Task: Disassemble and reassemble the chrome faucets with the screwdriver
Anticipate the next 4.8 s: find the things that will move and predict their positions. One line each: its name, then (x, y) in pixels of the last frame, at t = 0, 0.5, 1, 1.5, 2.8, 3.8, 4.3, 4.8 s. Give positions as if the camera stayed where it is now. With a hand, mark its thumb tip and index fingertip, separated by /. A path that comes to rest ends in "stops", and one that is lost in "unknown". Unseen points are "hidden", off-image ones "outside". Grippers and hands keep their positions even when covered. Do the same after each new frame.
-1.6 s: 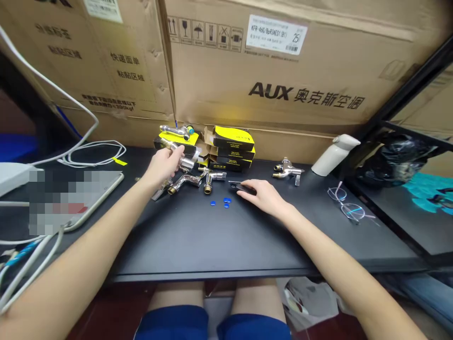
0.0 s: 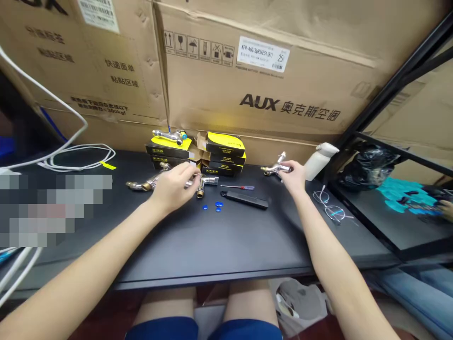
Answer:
chrome faucet: (277, 168) (212, 193) (201, 184) (197, 179) (194, 178) (195, 179) stops
black utility knife: (246, 199) (246, 199) (236, 197) (242, 182) (234, 196) (240, 200) (236, 200) (240, 201)
left hand: (200, 179)/(201, 178) (218, 193)/(221, 192) (203, 180)/(198, 189) (207, 183)/(206, 187) (206, 183)/(209, 180) (204, 184)/(208, 179) (208, 186)/(206, 179) (205, 186)/(206, 187)
right hand: (282, 170)/(280, 164) (222, 207)/(218, 193) (238, 199)/(240, 196) (236, 186)/(236, 178) (233, 193)/(225, 195) (233, 188)/(229, 198) (232, 190)/(232, 201) (233, 188)/(223, 198)

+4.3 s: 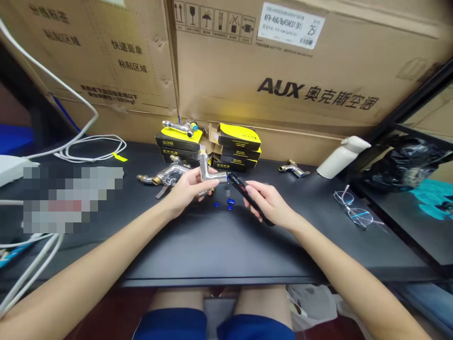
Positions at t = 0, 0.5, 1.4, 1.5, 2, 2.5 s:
chrome faucet: (207, 175) (210, 178) (210, 176) (207, 175) (175, 156) hidden
small blue faucet cap: (225, 178) (225, 179) (225, 199) stops
left hand: (220, 182)/(218, 174) (217, 183)/(218, 184) (222, 189)/(220, 174) (220, 185)/(218, 171) (183, 155)/(180, 157) unknown
right hand: (247, 188)/(246, 200) (248, 186)/(236, 196) (247, 184)/(235, 192) (248, 182)/(237, 189) (243, 198)/(243, 192) (243, 198)/(242, 192)

